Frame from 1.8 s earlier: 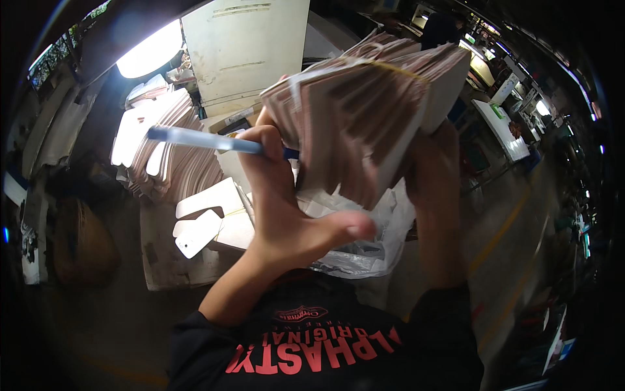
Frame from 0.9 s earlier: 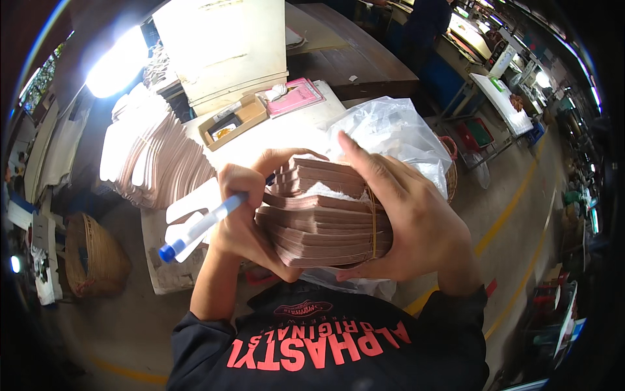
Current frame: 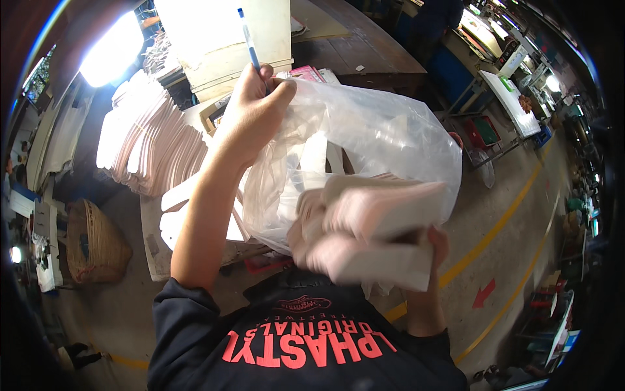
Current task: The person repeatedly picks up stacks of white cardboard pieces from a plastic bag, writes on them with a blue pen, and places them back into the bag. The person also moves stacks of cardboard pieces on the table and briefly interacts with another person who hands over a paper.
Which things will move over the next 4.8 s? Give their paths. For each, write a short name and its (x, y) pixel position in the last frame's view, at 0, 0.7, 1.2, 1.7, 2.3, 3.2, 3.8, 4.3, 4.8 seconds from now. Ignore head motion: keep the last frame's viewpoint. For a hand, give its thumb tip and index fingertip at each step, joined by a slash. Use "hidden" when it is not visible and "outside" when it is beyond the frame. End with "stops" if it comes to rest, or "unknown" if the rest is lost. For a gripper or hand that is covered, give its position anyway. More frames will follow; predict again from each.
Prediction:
blue ballpoint pen: (252, 51) hidden hidden hidden hidden (436, 148) (424, 153) (432, 169) (425, 189)
large clear plastic bag: (356, 147) (324, 149) (309, 146) (311, 147) (308, 142) (327, 148) (333, 151) (336, 152) (342, 155)
rubber-banded bundle of cardboard pieces: (366, 230) hidden hidden hidden hidden hidden hidden hidden (362, 158)
left hand: (293, 86)/(274, 81) (378, 182)/(361, 155) (369, 177)/(352, 160) (394, 179)/(378, 166) (382, 174)/(368, 167) (372, 198)/(357, 176) (372, 216)/(366, 196) (366, 213)/(360, 200) (351, 210)/(349, 208)
right hand: (435, 229)/(412, 206) (285, 158)/(276, 158) (244, 179)/(242, 179) (251, 179)/(249, 178) (264, 168)/(263, 168) (430, 132)/(410, 126) (446, 142)/(417, 144) (432, 139)/(414, 161) (414, 157)/(403, 173)

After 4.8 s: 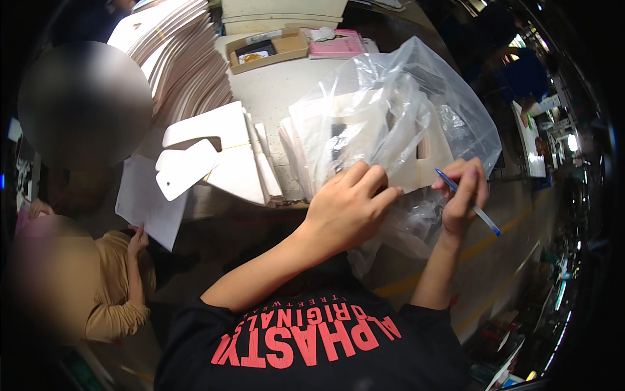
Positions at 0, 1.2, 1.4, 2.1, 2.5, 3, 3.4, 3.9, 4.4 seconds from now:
blue ballpoint pen: (469, 202) (444, 221) (440, 216) (404, 267) (353, 277) (454, 254) (463, 206) (555, 207) hidden
large clear plastic bag: (400, 137) (399, 140) (401, 137) (398, 140) (398, 140) (398, 140) (414, 186) (522, 176) (436, 181)
rubber-banded bundle of cardboard pieces: (415, 147) (415, 147) (415, 147) (415, 147) (415, 147) (415, 147) (440, 174) (418, 162) (389, 172)
left hand: (390, 198)/(390, 196) (388, 195)/(381, 201) (388, 192)/(381, 199) (352, 216)/(342, 181) (313, 220)/(313, 195) (275, 160)/(289, 146) (447, 174)/(462, 158) (441, 159)/(432, 144) (408, 175)/(400, 169)
right hand: (471, 168)/(450, 178) (437, 181)/(425, 203) (435, 179)/(424, 199) (401, 301)/(395, 236) (335, 297)/(329, 243) (469, 280)/(442, 225) (445, 187)/(467, 187) (552, 213)/(547, 202) (497, 136)/(478, 123)

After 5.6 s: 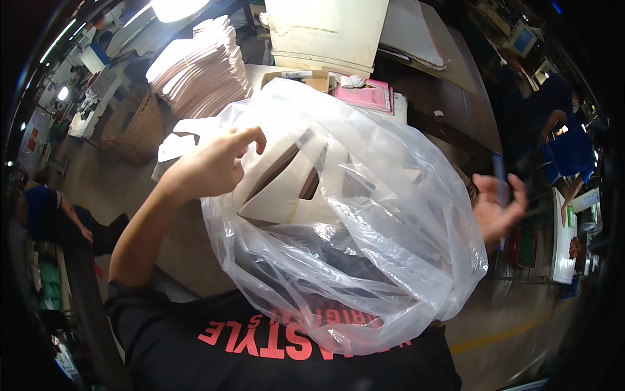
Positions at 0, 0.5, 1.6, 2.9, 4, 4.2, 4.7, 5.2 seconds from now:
blue ballpoint pen: (502, 195) (373, 251) (384, 219) (423, 246) (405, 230) (406, 225) (438, 202) (399, 174)
large clear plastic bag: (347, 215) (311, 190) (331, 199) (306, 167) (297, 166) (299, 169) (320, 175) (320, 175)
rubber-banded bundle of cardboard pieces: (187, 65) (187, 65) (187, 65) (187, 65) (196, 63) (187, 63) (158, 98) (296, 173)
thin white paper scrap: hidden hidden hidden hidden hidden hidden (231, 47) (352, 134)
left hand: (242, 170)/(258, 149) (242, 81)/(241, 52) (333, 199)/(325, 192) (203, 23)/(216, 24) (188, 84)/(182, 64) (179, 87)/(166, 65) (150, 136)/(153, 103) (240, 173)/(298, 170)
right hand: (523, 208)/(508, 175) (350, 294)/(354, 269) (362, 236)/(378, 222) (384, 247)/(410, 255) (376, 218)/(391, 232) (374, 218)/(390, 230) (385, 215)/(430, 206) (350, 184)/(386, 162)

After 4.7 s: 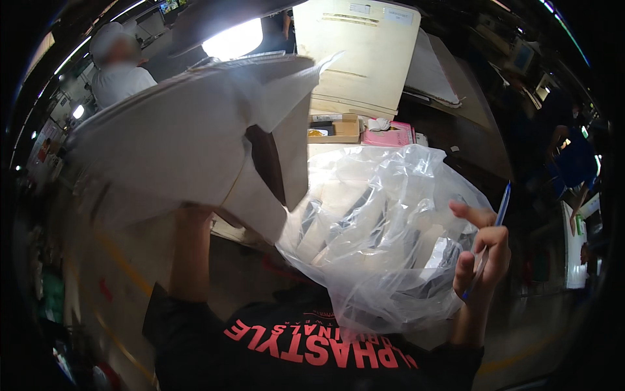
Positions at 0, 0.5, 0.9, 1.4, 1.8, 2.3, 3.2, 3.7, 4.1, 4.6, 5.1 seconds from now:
blue ballpoint pen: (488, 244) (458, 226) (456, 228) (532, 240) (405, 239) (460, 264) (442, 269) (443, 271) (442, 271) (441, 272) (438, 277)
rubber-banded bundle of cardboard pieces: (215, 142) (362, 224) (360, 239) (368, 239) (364, 233) (375, 242) (363, 245) stops
thin white paper scrap: (293, 98) (426, 197) (437, 227) hidden hidden hidden hidden hidden hidden hidden hidden
left hand: (208, 183)/(205, 145) (315, 226)/(359, 220) (341, 254)/(365, 226) (354, 273)/(369, 235) (355, 251)/(376, 210) (367, 265)/(383, 219) (363, 276)/(368, 229) (363, 274)/(365, 229) (362, 276)/(367, 232) stops
right hand: (459, 258)/(479, 247) (422, 236)/(450, 218) (432, 229)/(450, 227) (550, 275)/(531, 224) (372, 251)/(396, 222) (476, 246)/(442, 210) (445, 239)/(420, 245) (442, 237)/(421, 247) (441, 234)/(418, 250) (442, 238)/(420, 247) (437, 242)/(416, 250)

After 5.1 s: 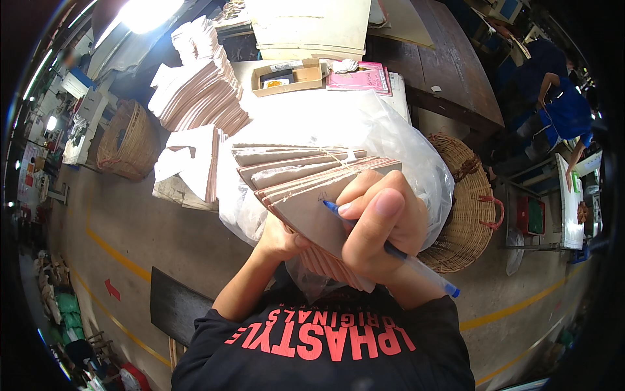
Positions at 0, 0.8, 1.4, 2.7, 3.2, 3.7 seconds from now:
blue ballpoint pen: (391, 248) (398, 249) (497, 259) (486, 220) (536, 207) (456, 256)
large clear plastic bag: (337, 176) (337, 176) (337, 176) (391, 245) (378, 218) (371, 214)
rubber-banded bundle of cardboard pieces: (312, 200) (312, 203) (273, 216) (405, 205) (407, 184) (413, 198)
left hand: (305, 242)/(317, 184) (305, 241)/(316, 179) (233, 210)/(277, 176) (394, 242)/(378, 205) (417, 201)/(392, 180) (418, 173)/(412, 159)
right hand: (378, 195)/(358, 205) (390, 190)/(363, 206) (543, 225)/(462, 202) (471, 180)/(486, 190) (525, 137)/(536, 152) (438, 231)/(459, 226)

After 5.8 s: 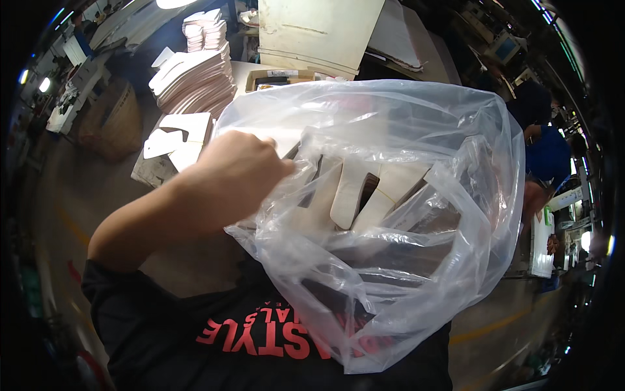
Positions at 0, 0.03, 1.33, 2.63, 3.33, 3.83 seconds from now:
blue ballpoint pen: hidden hidden hidden (312, 307) (292, 273) (261, 278)
large clear plastic bag: (381, 215) (380, 216) (273, 247) (186, 265) (216, 276) (223, 271)
left hand: (281, 197)/(296, 169) (273, 192)/(280, 164) unknown
right hand: (497, 187)/(505, 192) (496, 190)/(505, 194) (548, 298)/(556, 275) (307, 285)/(304, 293) (280, 268)/(283, 269) (263, 270)/(268, 266)

